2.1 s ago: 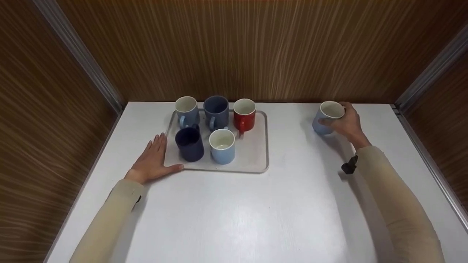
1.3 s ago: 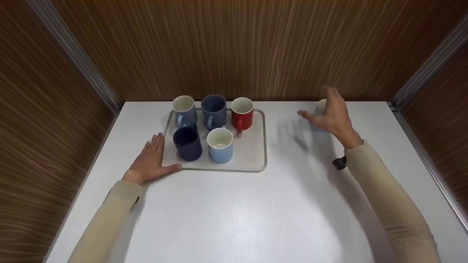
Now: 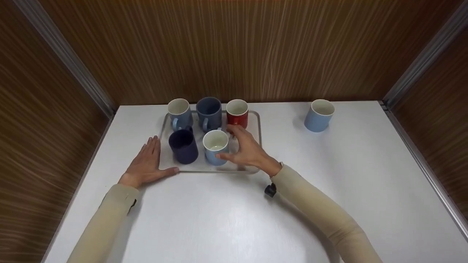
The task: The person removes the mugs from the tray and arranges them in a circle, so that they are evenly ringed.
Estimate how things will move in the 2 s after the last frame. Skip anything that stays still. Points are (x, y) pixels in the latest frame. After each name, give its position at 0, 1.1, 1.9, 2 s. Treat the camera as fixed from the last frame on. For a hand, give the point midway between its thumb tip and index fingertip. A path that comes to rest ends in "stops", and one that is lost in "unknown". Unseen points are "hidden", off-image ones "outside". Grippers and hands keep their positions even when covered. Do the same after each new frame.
light blue mug with white inside: (216, 147) (217, 147) (252, 133) (263, 132)
right hand: (225, 140) (218, 143) (253, 128) (264, 127)

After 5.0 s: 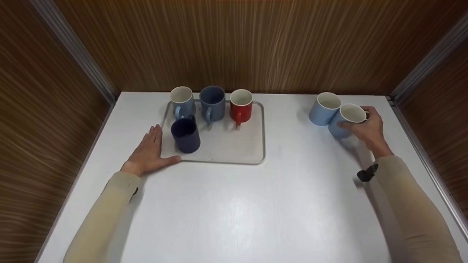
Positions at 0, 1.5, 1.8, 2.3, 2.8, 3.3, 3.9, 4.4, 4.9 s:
dark navy mug: (186, 135) (186, 135) (186, 135) (185, 135) (185, 134) (185, 136) (195, 138) (224, 139) (263, 132)
right hand: (353, 114) (208, 118) (196, 126) (191, 129) (188, 130) (187, 131) (197, 133) (224, 134) (266, 127)

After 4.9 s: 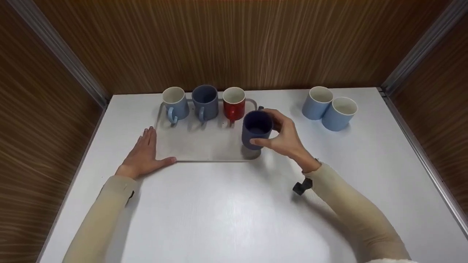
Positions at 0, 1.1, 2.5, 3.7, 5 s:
dark navy mug: (257, 129) (341, 138) (342, 133) stops
right hand: (259, 124) (345, 132) (347, 127) (327, 105) (231, 114)

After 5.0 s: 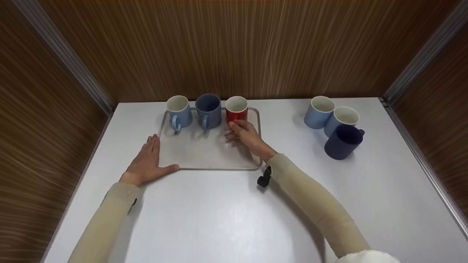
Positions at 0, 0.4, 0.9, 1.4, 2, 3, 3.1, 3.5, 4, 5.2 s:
red mug with white inside: (236, 112) (237, 113) (239, 112) (250, 111) (270, 111) (290, 118) (292, 119) (299, 120) stops
right hand: (233, 122) (240, 122) (242, 123) (253, 124) (279, 125) (299, 131) (301, 131) (307, 131) (308, 130) (312, 129)

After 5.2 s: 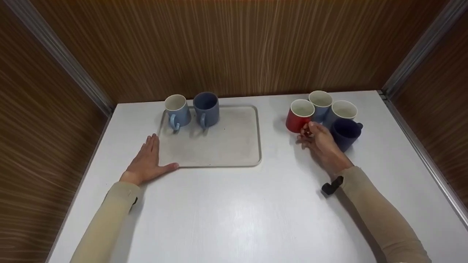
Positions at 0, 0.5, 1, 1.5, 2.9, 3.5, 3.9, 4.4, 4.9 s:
slate blue mug: (206, 109) (206, 109) (206, 109) (206, 109) (205, 110) (210, 114) (219, 118) (247, 122) (274, 126)
right hand: (310, 123) (315, 122) (317, 117) (281, 108) (209, 123) (219, 127) (232, 132) (263, 137) (292, 140)

